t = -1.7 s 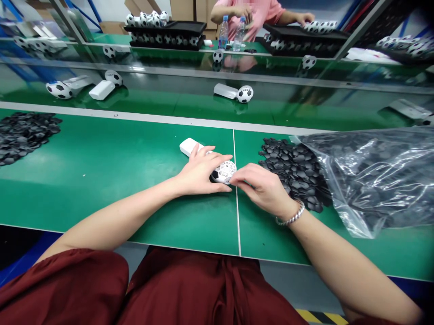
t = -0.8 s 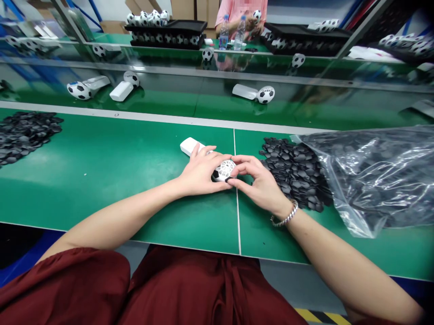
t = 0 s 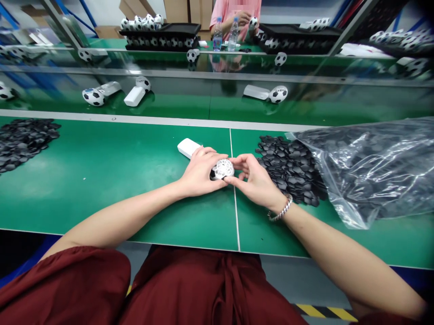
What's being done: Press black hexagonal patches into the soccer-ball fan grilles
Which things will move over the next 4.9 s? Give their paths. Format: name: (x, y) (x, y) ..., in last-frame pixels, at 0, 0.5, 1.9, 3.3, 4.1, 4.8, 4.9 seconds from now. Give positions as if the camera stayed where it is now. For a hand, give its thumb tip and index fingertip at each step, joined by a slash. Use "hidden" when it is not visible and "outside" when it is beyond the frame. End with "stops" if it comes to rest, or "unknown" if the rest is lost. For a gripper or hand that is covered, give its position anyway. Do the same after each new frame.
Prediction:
soccer-ball handheld fan: (207, 160) (210, 161) (217, 158) (224, 159) (225, 160) stops
left hand: (229, 182)/(229, 159) (231, 190)/(231, 161) (223, 188)/(227, 161) (231, 190)/(232, 167) (223, 187)/(227, 162) stops
right hand: (226, 180)/(234, 165) (251, 165)/(256, 160) (232, 176)/(231, 176) (242, 164)/(249, 161) (252, 164)/(252, 166) (249, 167)/(243, 165) (253, 166)/(244, 162)

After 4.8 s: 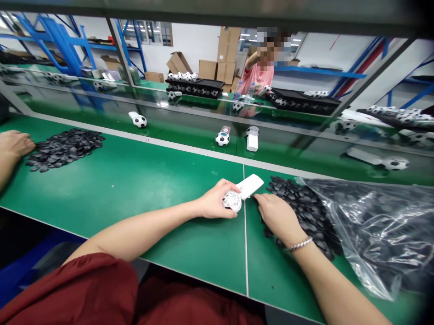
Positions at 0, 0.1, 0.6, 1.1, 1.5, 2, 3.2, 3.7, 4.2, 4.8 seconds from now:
black hexagonal patch: (253, 197) (256, 196) (250, 202) (245, 206) (241, 209) (239, 209) (238, 208) hidden hidden hidden
left hand: (235, 216)/(242, 194) (234, 216)/(242, 194) (229, 214)/(245, 196) (228, 213)/(244, 196) (238, 218)/(244, 196) (239, 217)/(243, 196) (238, 212)/(242, 197) (231, 184)/(234, 187) (218, 169)/(229, 183) (214, 166)/(226, 179)
right hand: (261, 203)/(254, 200) (264, 202)/(256, 198) (252, 202)/(248, 199) (250, 208)/(248, 206) (244, 211)/(243, 209) (241, 210)/(242, 210) (238, 208)/(243, 212) (247, 202)/(255, 198) (248, 203)/(258, 184) (256, 198)/(252, 189)

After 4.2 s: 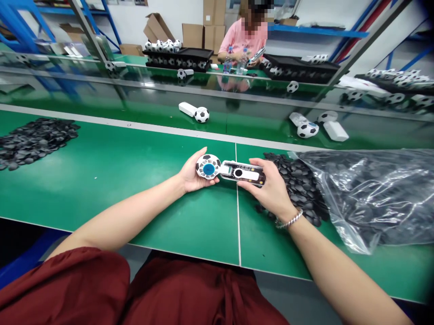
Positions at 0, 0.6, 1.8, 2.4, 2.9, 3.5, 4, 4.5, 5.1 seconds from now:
soccer-ball handheld fan: (227, 171) (226, 168) (227, 170) (226, 170) (225, 184) (235, 202) (234, 198) (234, 198) (232, 195)
left hand: (207, 150)/(220, 164) (203, 146)/(216, 159) (206, 148)/(218, 160) (205, 148)/(217, 161) (210, 150)/(220, 163) (227, 164)/(232, 176) (224, 161)/(229, 173) (224, 161)/(231, 173) (220, 159)/(226, 171)
right hand: (239, 181)/(249, 161) (247, 175)/(244, 167) (246, 177)/(245, 170) (247, 176)/(245, 169) (235, 190)/(232, 172) (230, 187)/(231, 164) (229, 191)/(231, 170) (236, 183)/(236, 166) (250, 174)/(253, 189)

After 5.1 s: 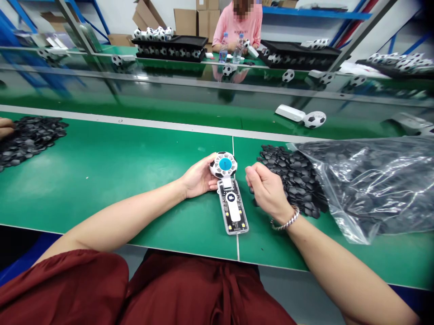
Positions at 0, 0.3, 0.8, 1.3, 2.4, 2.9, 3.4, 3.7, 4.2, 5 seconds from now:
soccer-ball handheld fan: (229, 190) (228, 189) (227, 187) (225, 186) (225, 178) (237, 161) (233, 163) stops
left hand: (216, 154)/(222, 166) (213, 152)/(222, 165) (211, 151)/(220, 164) (209, 150)/(218, 164) (203, 146)/(214, 161) (231, 191)/(234, 162) (232, 181)/(232, 166) (231, 183)/(231, 166) (233, 188)/(230, 167) (234, 182)/(231, 168)
right hand: (247, 169)/(251, 184) (243, 171)/(247, 185) (236, 175)/(245, 188) (236, 176)/(236, 183) (235, 184)/(229, 162) (240, 174)/(240, 149) (237, 176)/(237, 151) (237, 177)/(237, 152) stops

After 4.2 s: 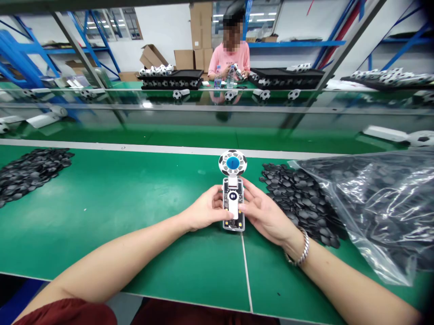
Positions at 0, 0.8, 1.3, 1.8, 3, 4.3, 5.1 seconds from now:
soccer-ball handheld fan: (233, 190) (234, 191) (234, 192) (220, 213) (225, 217) stops
left hand: (237, 217)/(232, 192) (238, 211)/(233, 194) (225, 183)/(227, 183) (206, 166)/(216, 168) (230, 211)/(220, 171) (219, 183)/(224, 174) (217, 183)/(222, 174)
right hand: (239, 205)/(236, 175) (241, 203)/(235, 177) (239, 206)/(233, 179) (232, 227)/(218, 196) (229, 232)/(224, 206) stops

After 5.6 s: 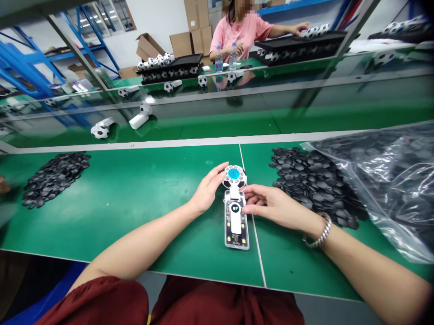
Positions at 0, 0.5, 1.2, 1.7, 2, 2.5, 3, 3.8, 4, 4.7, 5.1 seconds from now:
soccer-ball handheld fan: (141, 117) (141, 117) (141, 117) (193, 97) (222, 85) (176, 191) (159, 212) (164, 223) (147, 227) (133, 231) (139, 227)
black hexagonal patch: hidden hidden hidden (271, 165) (272, 165) (270, 169) (268, 157) (237, 163) (224, 178) (202, 200) (193, 206)
left hand: (225, 172)/(230, 163) (205, 154)/(204, 148) (174, 124)/(157, 115) (176, 122)/(168, 117) (185, 124)/(181, 125) (167, 200)/(170, 198) (184, 203)/(175, 172) (177, 210)/(181, 206) (172, 202)/(173, 188) (171, 216)/(171, 183) (177, 218)/(176, 190)
right hand: (241, 209)/(235, 196) (253, 181)/(253, 178) (281, 172)/(284, 164) (281, 171)/(279, 168) (281, 170)/(276, 166) (277, 170)/(270, 168) (273, 160)/(268, 157) (241, 167)/(239, 164) (226, 181)/(225, 180) (203, 203)/(203, 206) (193, 210)/(195, 211)

